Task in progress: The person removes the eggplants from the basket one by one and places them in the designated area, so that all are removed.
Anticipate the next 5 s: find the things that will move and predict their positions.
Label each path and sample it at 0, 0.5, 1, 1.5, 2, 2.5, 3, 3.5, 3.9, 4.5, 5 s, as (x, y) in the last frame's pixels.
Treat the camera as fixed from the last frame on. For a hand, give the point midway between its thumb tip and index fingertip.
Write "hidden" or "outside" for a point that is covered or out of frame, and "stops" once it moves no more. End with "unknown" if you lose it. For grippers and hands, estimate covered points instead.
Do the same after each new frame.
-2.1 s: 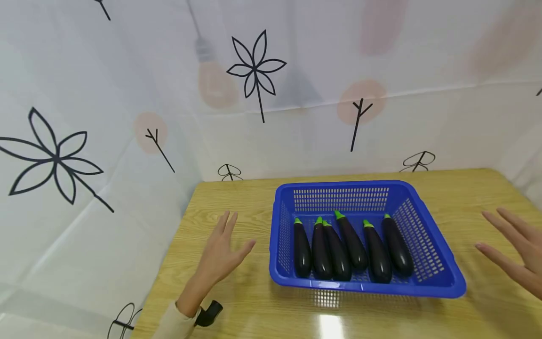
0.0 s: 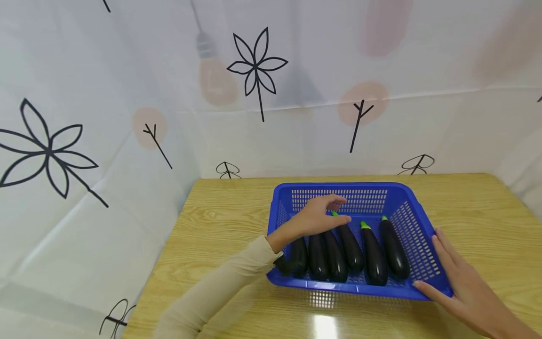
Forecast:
dark purple eggplant: (395, 249) (395, 249) (395, 249) (395, 249) (399, 253) (405, 257) (406, 255) (400, 249) (393, 245) (380, 239) (364, 233)
left hand: (358, 210) (380, 220) (393, 230) (407, 244) (411, 245) (411, 245) (416, 240) (414, 234) (410, 232) (397, 231) (379, 226)

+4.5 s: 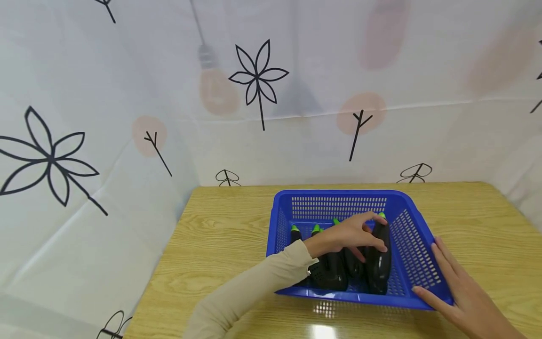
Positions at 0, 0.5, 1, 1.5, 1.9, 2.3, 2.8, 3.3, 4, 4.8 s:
dark purple eggplant: (379, 246) (363, 241) (345, 231) (326, 220) (315, 216) (296, 213) (276, 213) (266, 212) (257, 210) (254, 214)
left hand: (396, 238) (378, 233) (359, 221) (338, 210) (326, 206) (305, 202) (284, 199) (274, 199) (264, 198) (260, 202)

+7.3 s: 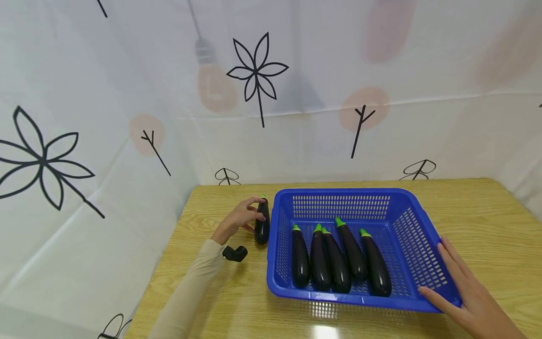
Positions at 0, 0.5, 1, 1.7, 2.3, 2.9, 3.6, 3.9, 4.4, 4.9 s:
left hand: (272, 210) (272, 212) (271, 212) (271, 213) (273, 206) (286, 199) (298, 195) (303, 194) (313, 194) (323, 195)

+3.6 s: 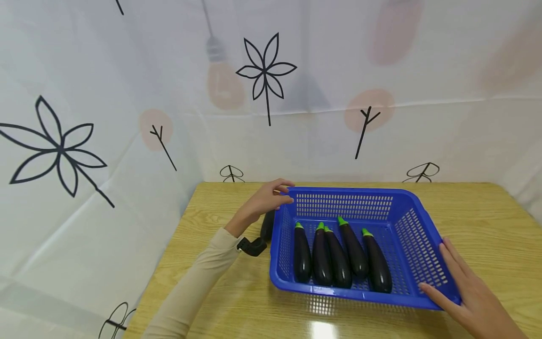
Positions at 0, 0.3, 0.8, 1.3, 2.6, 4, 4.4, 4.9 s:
left hand: (302, 193) (307, 192) (317, 191) (327, 193) (353, 201) (385, 233) (390, 240) (403, 246)

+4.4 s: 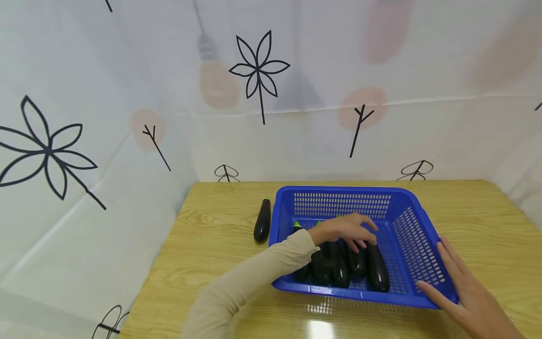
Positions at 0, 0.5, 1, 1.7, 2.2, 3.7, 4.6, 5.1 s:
dark purple eggplant: (377, 263) (381, 265) (385, 265) (383, 261) (381, 251) (350, 235) (338, 228) (331, 224)
left hand: (385, 239) (398, 244) (410, 261) (405, 252) (398, 243) (369, 225) (354, 218) (345, 213)

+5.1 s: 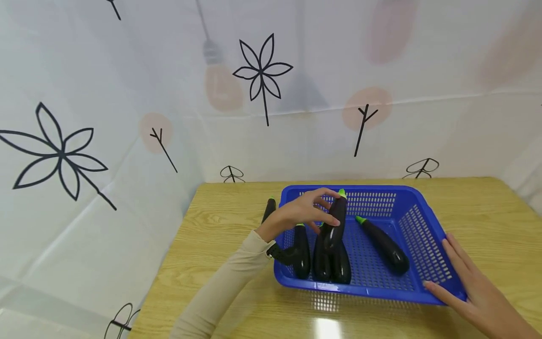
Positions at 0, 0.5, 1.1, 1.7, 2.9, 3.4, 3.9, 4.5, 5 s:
dark purple eggplant: (335, 222) (322, 218) (310, 214) (302, 213) (287, 211) (280, 211) (274, 210) (267, 210) (264, 211)
left hand: (349, 212) (335, 206) (322, 201) (313, 200) (297, 198) (290, 198) (284, 198) (277, 196) (273, 198)

